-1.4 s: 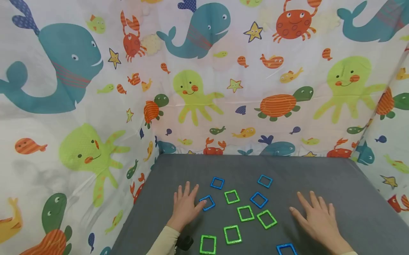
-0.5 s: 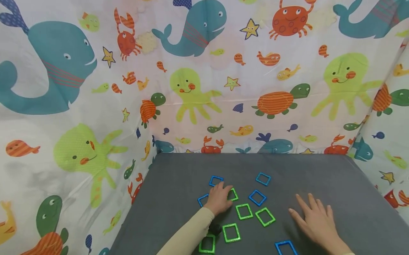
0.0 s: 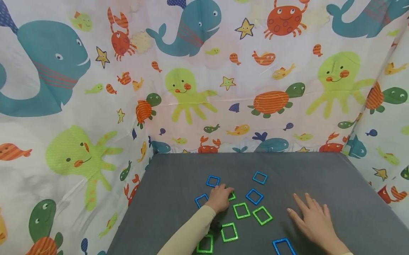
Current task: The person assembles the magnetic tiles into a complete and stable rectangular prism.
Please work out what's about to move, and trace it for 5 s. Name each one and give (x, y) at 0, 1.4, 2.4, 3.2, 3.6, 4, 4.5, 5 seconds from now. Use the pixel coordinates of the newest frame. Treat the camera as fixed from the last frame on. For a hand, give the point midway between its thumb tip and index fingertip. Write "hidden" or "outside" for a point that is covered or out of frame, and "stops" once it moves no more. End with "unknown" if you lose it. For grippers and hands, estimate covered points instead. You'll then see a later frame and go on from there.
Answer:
green square magnetic tile: (229, 196) (226, 203) stops
left hand: (232, 193) (228, 202) stops
right hand: (290, 201) (287, 202) (277, 205) (243, 208) (239, 211) (239, 212) (237, 209) (235, 206)

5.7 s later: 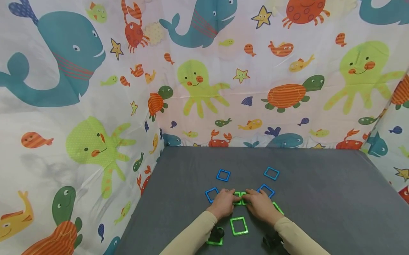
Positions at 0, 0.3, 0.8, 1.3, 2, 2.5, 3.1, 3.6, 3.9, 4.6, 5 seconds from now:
blue square magnetic tile: (212, 195) (212, 195) (212, 195) (212, 195) (215, 194) (216, 195) (216, 194) (217, 194) (220, 193) (226, 190) (226, 191)
left hand: (238, 199) (238, 199) (238, 199) (235, 195) (218, 192) (218, 193) (218, 194) (219, 193) (223, 191) (229, 189) (229, 190)

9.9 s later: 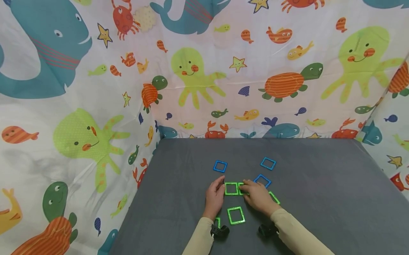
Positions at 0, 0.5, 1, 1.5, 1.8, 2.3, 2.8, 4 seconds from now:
blue square magnetic tile: (263, 181) (263, 181) (262, 181) (261, 181) (260, 181) (258, 180) (262, 174) (236, 173)
right hand: (243, 190) (242, 190) (252, 182) (259, 184) (260, 184) (257, 181) (263, 173) (240, 169)

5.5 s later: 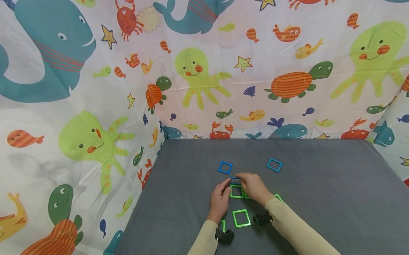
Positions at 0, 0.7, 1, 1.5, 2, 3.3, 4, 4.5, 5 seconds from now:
green square magnetic tile: (277, 200) (277, 200) (277, 200) (277, 200) (276, 203) (277, 198) (281, 196) (276, 189) (262, 179)
right hand: (239, 176) (266, 178) (279, 184) (280, 192) (274, 200) (276, 195) (284, 192) (279, 185) (265, 175)

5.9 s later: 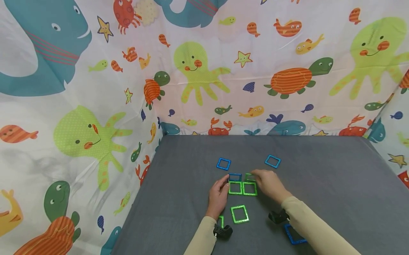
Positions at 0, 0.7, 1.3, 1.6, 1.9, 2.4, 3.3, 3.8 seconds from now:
right hand: (254, 174) (252, 174) (251, 174) (252, 173) (254, 175) (271, 186) (290, 230) (291, 228)

